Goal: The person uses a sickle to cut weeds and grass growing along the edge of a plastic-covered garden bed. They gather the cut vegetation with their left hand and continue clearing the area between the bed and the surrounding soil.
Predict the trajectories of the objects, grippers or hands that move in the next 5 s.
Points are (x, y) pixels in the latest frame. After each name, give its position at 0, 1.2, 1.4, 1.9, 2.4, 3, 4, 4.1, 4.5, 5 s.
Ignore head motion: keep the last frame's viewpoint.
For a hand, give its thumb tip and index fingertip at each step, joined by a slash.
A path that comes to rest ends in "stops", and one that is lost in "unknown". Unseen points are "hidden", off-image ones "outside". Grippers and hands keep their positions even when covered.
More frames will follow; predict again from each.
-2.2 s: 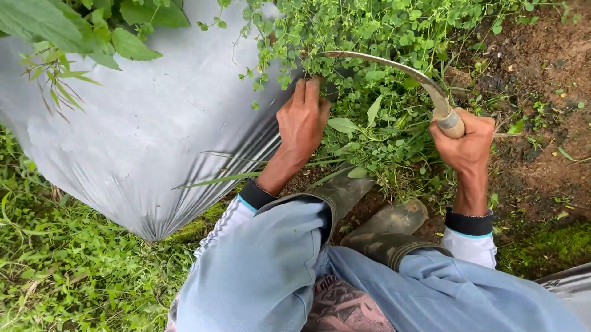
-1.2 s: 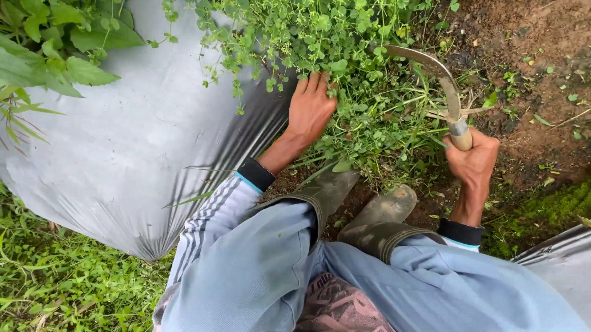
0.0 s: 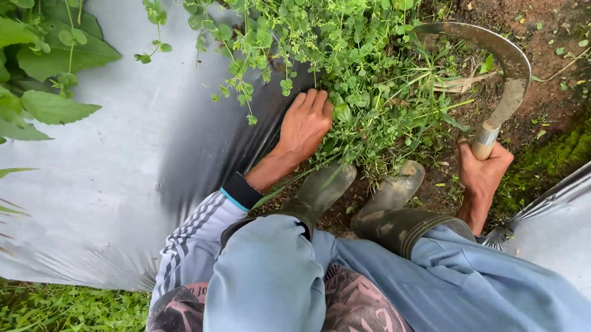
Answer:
sickle with wooden handle: (503, 111) (512, 149) (516, 118) (449, 116) (463, 145) (542, 138) (506, 130) (501, 129) (541, 125) (442, 114)
pile of cut green weeds: (383, 124) (383, 124) (383, 124) (446, 135) (437, 156) stops
left hand: (319, 110)/(322, 112) (371, 120)/(395, 95) (409, 129)/(402, 114) (414, 149)/(418, 89) (360, 140)/(385, 115) (378, 149)/(402, 133) (395, 155)/(408, 148) (396, 157)/(407, 150) (396, 161)/(402, 155) (387, 157)/(395, 151)
right hand: (462, 141)/(470, 158) (459, 178)/(463, 190) (466, 150)/(462, 161) (443, 155)/(434, 165) (453, 183)/(441, 183) (499, 160)/(474, 160) (484, 163)/(466, 171) (477, 162)/(460, 171) (492, 152)/(472, 159) (447, 155)/(437, 163)

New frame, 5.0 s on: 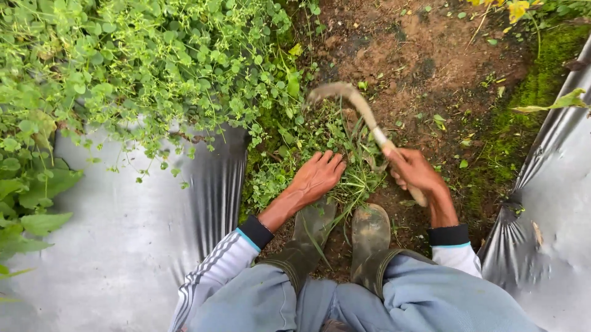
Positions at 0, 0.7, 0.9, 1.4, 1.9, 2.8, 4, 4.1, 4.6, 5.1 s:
sickle with wooden handle: (368, 118) (354, 120) (399, 66) (387, 94) (395, 92) (381, 124) (416, 101) (418, 100) (423, 102) (418, 104)
left hand: (337, 174)/(341, 166) (332, 174)/(340, 166) (331, 174)/(340, 157) (296, 67)/(268, 48) (286, 107)/(287, 110) (315, 162)/(313, 172) (277, 104)/(292, 82) (270, 88)/(285, 73) (290, 99)/(300, 88) (291, 103)/(295, 108)
right hand: (391, 151)/(390, 162) (378, 140)/(380, 154) (391, 111)/(386, 126) (389, 135)/(388, 147) (393, 130)/(394, 148) (389, 164)/(394, 162) (397, 140)/(405, 146) stops

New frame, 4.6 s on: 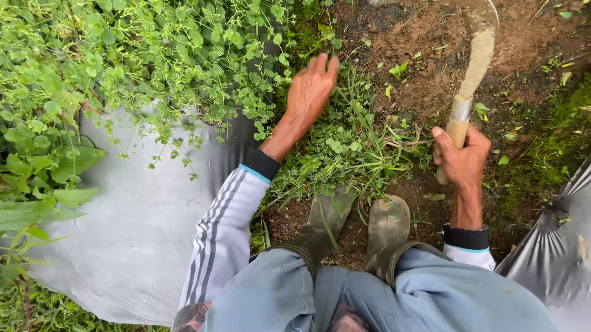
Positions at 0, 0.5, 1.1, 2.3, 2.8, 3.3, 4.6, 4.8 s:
sickle with wooden handle: (469, 83) (463, 85) (464, 87) (382, 119) (405, 93) (434, 85) (378, 113) (395, 85)
left hand: (315, 75)/(327, 62) (316, 79)/(320, 85) (290, 84)/(285, 79) (351, 195)/(331, 147) (328, 159)/(315, 136) (312, 86)/(317, 92) (305, 181)/(317, 169) (307, 182)/(318, 168)
right hand: (436, 129)/(444, 135) (431, 131)/(439, 137) (433, 132)/(441, 138) (408, 142)/(411, 164) (409, 133)/(409, 152) (431, 130)/(426, 144) (402, 145)/(404, 157) (399, 128)/(399, 144)

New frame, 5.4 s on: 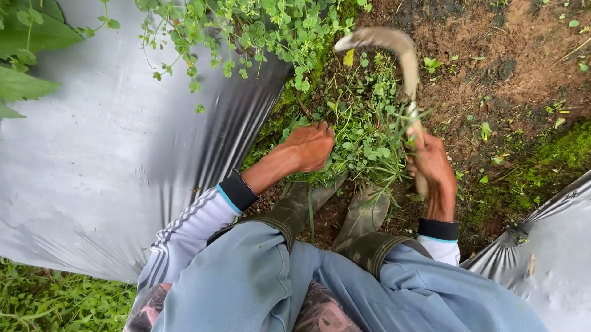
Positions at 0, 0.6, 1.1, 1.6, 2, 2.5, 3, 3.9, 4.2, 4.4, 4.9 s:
sickle with wooden handle: (411, 92) (427, 112) (483, 121) (411, 118) (421, 114) (440, 103) (419, 89) (405, 166) (399, 164) (420, 159) (557, 318)
pile of cut green weeds: (360, 134) (360, 134) (360, 134) (361, 130) (360, 129) (358, 130) (359, 117) (369, 128) (371, 118) (383, 109) (473, 180)
left hand: (312, 150)/(326, 138) (323, 92)/(325, 85) (335, 69)/(332, 81) (341, 172)/(349, 126) (320, 165)/(345, 142) (331, 178)/(347, 135) (335, 151)/(344, 111) (359, 121)/(374, 103) (362, 122)/(368, 104) (365, 128)/(378, 103) (416, 232)/(452, 160)
right hand: (415, 132)/(409, 145) (418, 152)/(410, 163) (450, 154)/(433, 166) (412, 153)/(406, 171) (415, 150)/(411, 163) (423, 144)/(414, 159) (408, 142)/(407, 153) (392, 184)/(395, 184) (393, 186)/(395, 185) (412, 188)/(415, 187) outside

